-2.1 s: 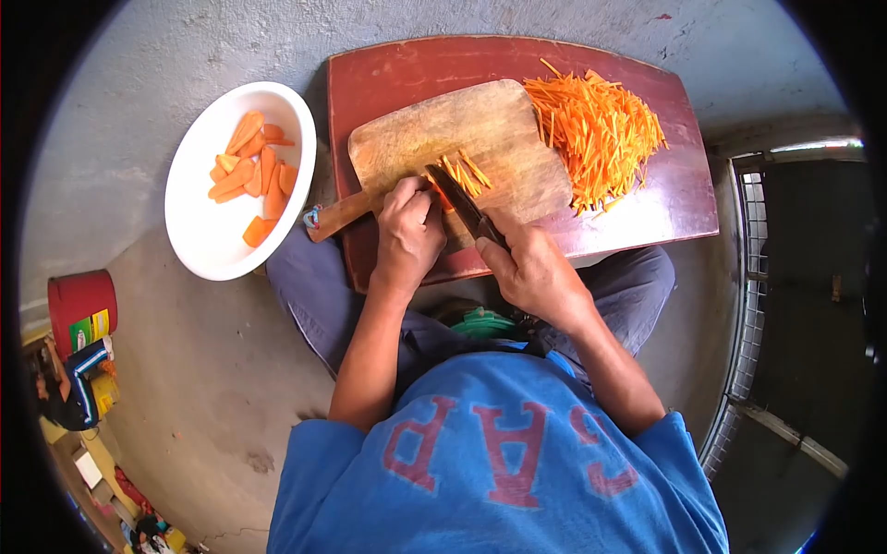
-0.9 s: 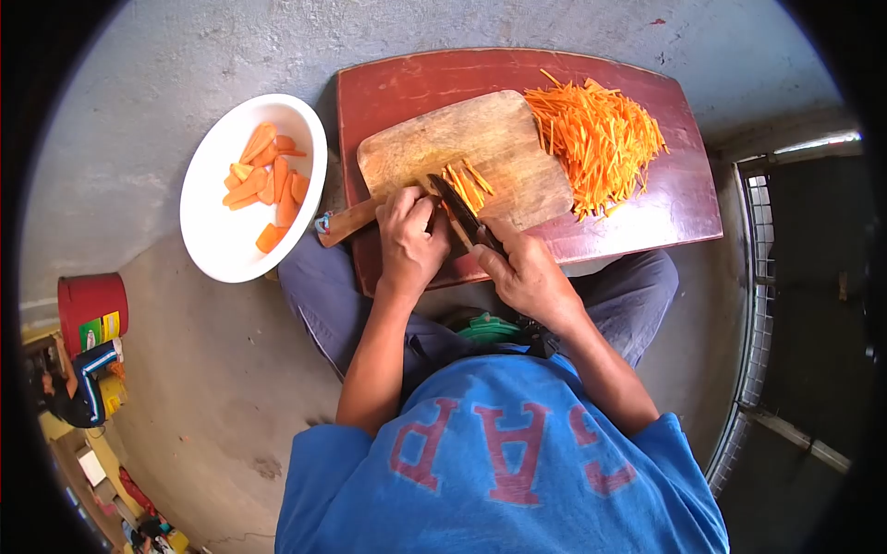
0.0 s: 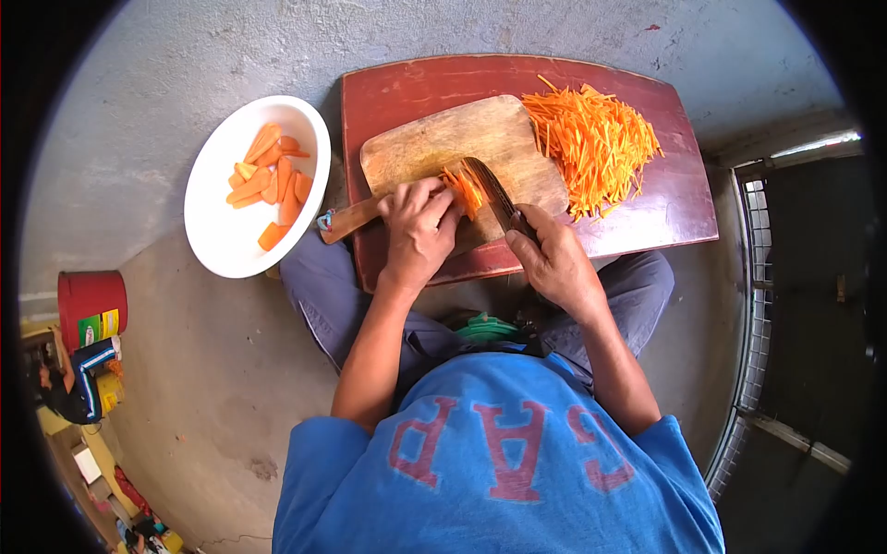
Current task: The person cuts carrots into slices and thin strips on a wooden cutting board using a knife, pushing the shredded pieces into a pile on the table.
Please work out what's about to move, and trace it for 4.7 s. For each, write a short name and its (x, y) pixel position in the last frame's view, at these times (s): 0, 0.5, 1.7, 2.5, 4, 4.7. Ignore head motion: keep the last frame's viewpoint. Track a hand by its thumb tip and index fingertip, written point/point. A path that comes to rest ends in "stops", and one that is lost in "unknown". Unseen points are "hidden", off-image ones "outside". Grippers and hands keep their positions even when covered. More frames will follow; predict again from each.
kitchen knife with patterned blade: (503, 205) (501, 207) (473, 214) (507, 192) (630, 142) (659, 201)
small carrot piece: (455, 194) (459, 196) (444, 203) (415, 208) (425, 215) (423, 213)
left hand: (456, 208)/(455, 193) (466, 208)/(464, 193) (429, 200)/(433, 183) (419, 212)/(418, 196) (430, 215)/(431, 201) (429, 215)/(430, 203)
right hand: (510, 233)/(513, 225) (511, 241)/(517, 226) (491, 250)/(491, 227) (520, 210)/(523, 215) (637, 139)/(635, 145) (678, 193)/(670, 198)

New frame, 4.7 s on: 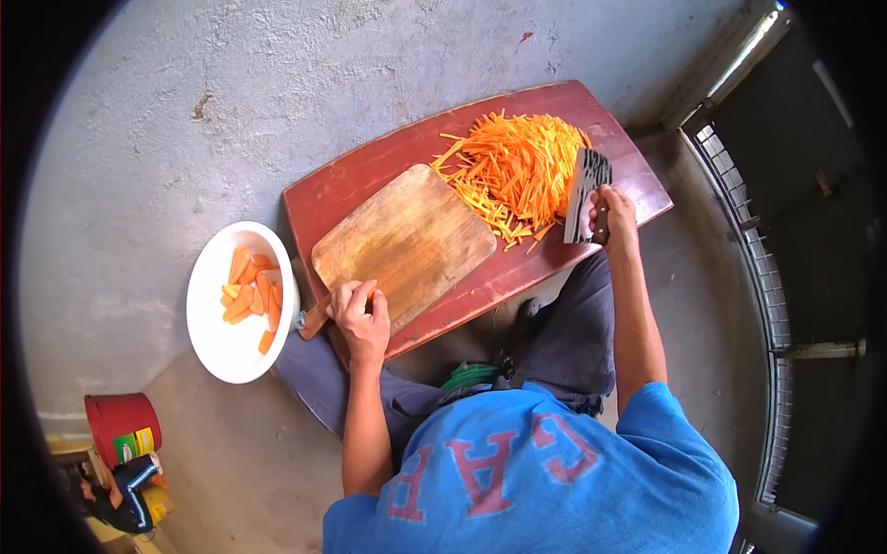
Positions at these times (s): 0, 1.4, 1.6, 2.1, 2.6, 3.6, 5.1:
kitchen knife with patterned blade: (588, 201) (475, 234) (461, 257) (433, 288) (418, 279) (411, 279) (411, 282)
small carrot piece: (371, 295) (386, 296) (389, 296) (411, 278) (405, 278) (401, 282) (410, 265)
left hand: (377, 295)/(374, 285) (387, 302)/(382, 289) (391, 302)/(384, 290) (407, 286)/(410, 275) (402, 289)/(407, 273) (397, 287)/(402, 276) (394, 286)/(389, 289)
right hand: (602, 184)/(597, 192) (477, 262)/(473, 253) (473, 279)/(462, 273) (452, 312)/(445, 290) (433, 306)/(430, 285) stops

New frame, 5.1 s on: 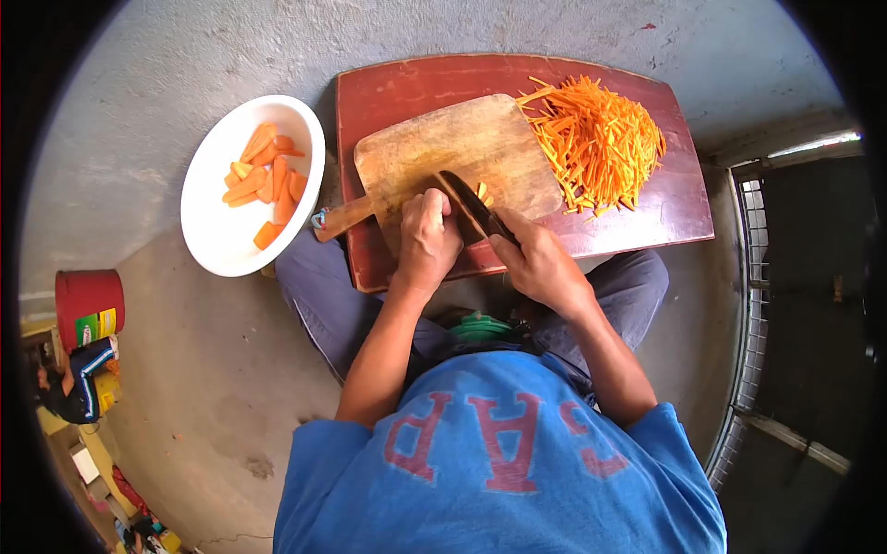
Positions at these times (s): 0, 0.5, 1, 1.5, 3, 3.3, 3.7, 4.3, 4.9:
kitchen knife with patterned blade: (477, 212) (528, 194) (625, 175) (656, 221) (649, 228) (646, 228) (631, 207) (508, 242) (506, 255)
large pile of shredded carrot: (596, 141) (596, 141) (605, 140) (615, 138) (607, 141) (609, 141) (598, 141) stops
left hand: (446, 210)/(443, 211) (434, 207)/(422, 209) (475, 209)/(467, 206) (600, 200)/(603, 157) (588, 175)/(589, 142) (594, 175)/(594, 147) (551, 129)/(567, 123) (292, 195)/(290, 178) (287, 149)/(274, 148)
right hand: (495, 240)/(495, 222) (533, 209)/(532, 211) (605, 206)/(610, 189) (623, 254)/(619, 223) (613, 263)/(611, 233) (612, 264)/(610, 233) (616, 249)/(620, 222) (532, 274)/(532, 240) (525, 282)/(520, 257)

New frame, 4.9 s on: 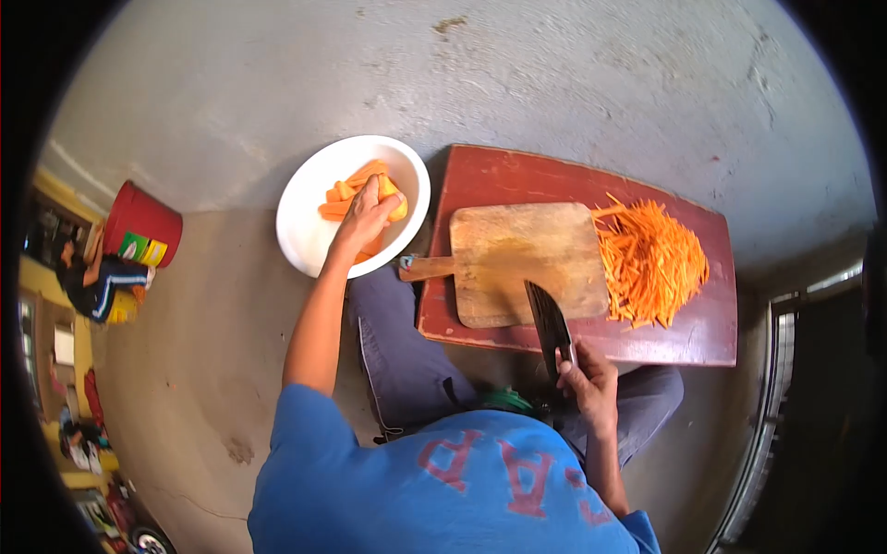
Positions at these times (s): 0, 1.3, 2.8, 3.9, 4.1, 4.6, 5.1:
kitchen knife with patterned blade: (553, 334) (564, 303) (582, 285) (582, 285) (553, 264) (567, 275) (562, 312)
thick peeled carrot chunk: (392, 198) (517, 294) (504, 290) (501, 290) (503, 288) (519, 288) (508, 292)
left hand: (401, 193)/(388, 187) (519, 310)/(522, 256) (507, 300)/(505, 268) (508, 300)/(504, 272) (510, 300)/(503, 269) (519, 305)/(523, 268) (512, 308)/(514, 262)
right hand: (560, 364)/(561, 344) (561, 335)/(562, 317) (532, 293)/(532, 290) (504, 236)/(504, 224) (570, 273)/(574, 253) (575, 330)/(581, 306) (566, 362)/(567, 335)

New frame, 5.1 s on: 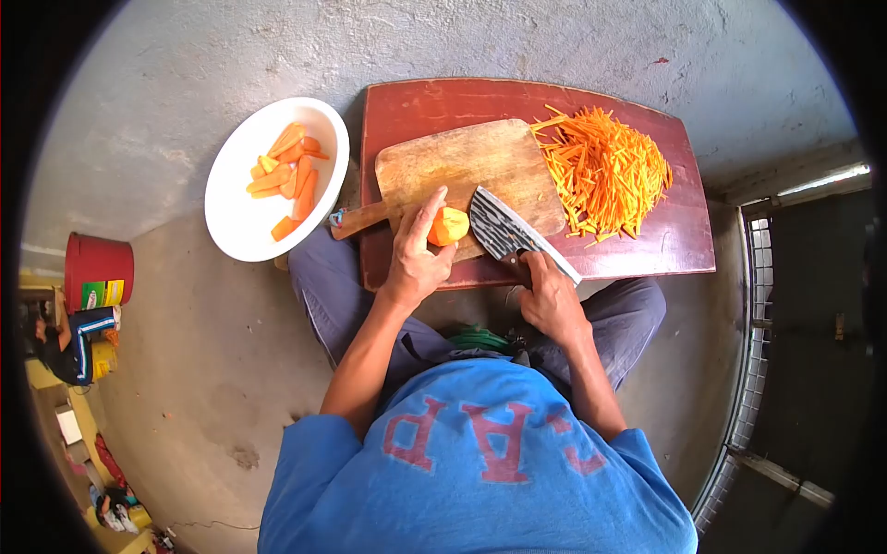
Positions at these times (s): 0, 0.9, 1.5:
kitchen knife with patterned blade: (513, 237) (537, 241) (493, 198)
thick peeled carrot chunk: (448, 226) (448, 205) (449, 205)
left hand: (456, 242)/(447, 192) (456, 197)/(429, 178) (454, 212)/(431, 181)
right hand: (530, 290)/(525, 260) (530, 291)/(538, 273) (504, 191)/(511, 180)

